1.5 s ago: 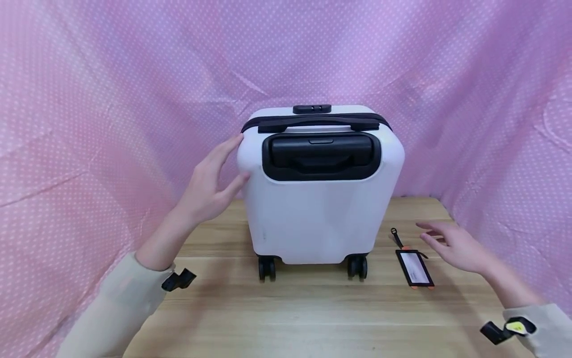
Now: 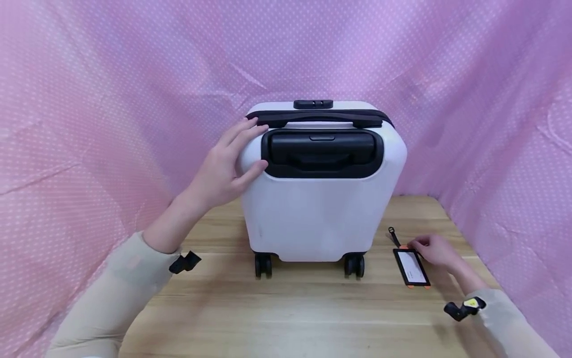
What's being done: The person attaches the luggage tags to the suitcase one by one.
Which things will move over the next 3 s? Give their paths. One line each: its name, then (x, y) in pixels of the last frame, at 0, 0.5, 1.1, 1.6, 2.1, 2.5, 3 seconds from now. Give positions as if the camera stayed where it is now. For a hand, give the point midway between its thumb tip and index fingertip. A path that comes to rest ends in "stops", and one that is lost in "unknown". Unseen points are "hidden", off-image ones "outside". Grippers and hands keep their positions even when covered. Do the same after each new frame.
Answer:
orange luggage tag with black strap: (411, 266) (412, 270) (415, 270) (420, 240) (431, 218) (428, 216) (421, 220)
right hand: (411, 246) (407, 258) (415, 254) (428, 227) (441, 203) (438, 198) (428, 204)

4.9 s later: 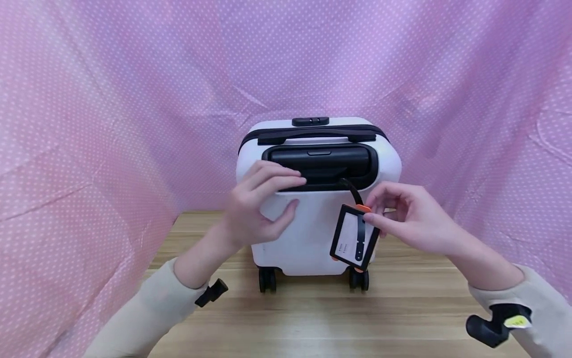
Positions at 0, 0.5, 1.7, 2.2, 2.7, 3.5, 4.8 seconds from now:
orange luggage tag with black strap: (355, 238) (342, 236) (350, 234) (344, 251) (342, 259) (361, 229) (382, 158)
left hand: (300, 192) (346, 234) (342, 212) (330, 194) (327, 180) (287, 125) (267, 138)
right hand: (365, 217) (354, 212) (366, 220) (367, 227) (357, 246) (388, 205) (385, 128)

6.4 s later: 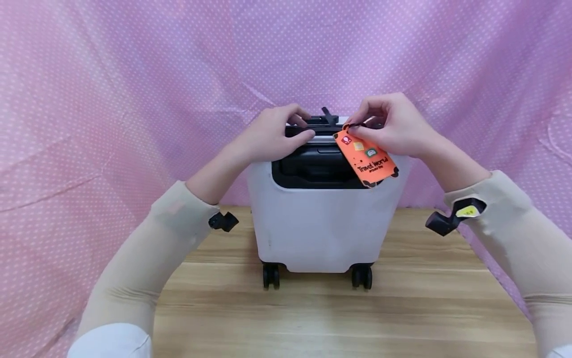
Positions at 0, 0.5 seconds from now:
orange luggage tag with black strap: (366, 157) (335, 156)
left hand: (309, 124) (329, 132)
right hand: (350, 129) (332, 127)

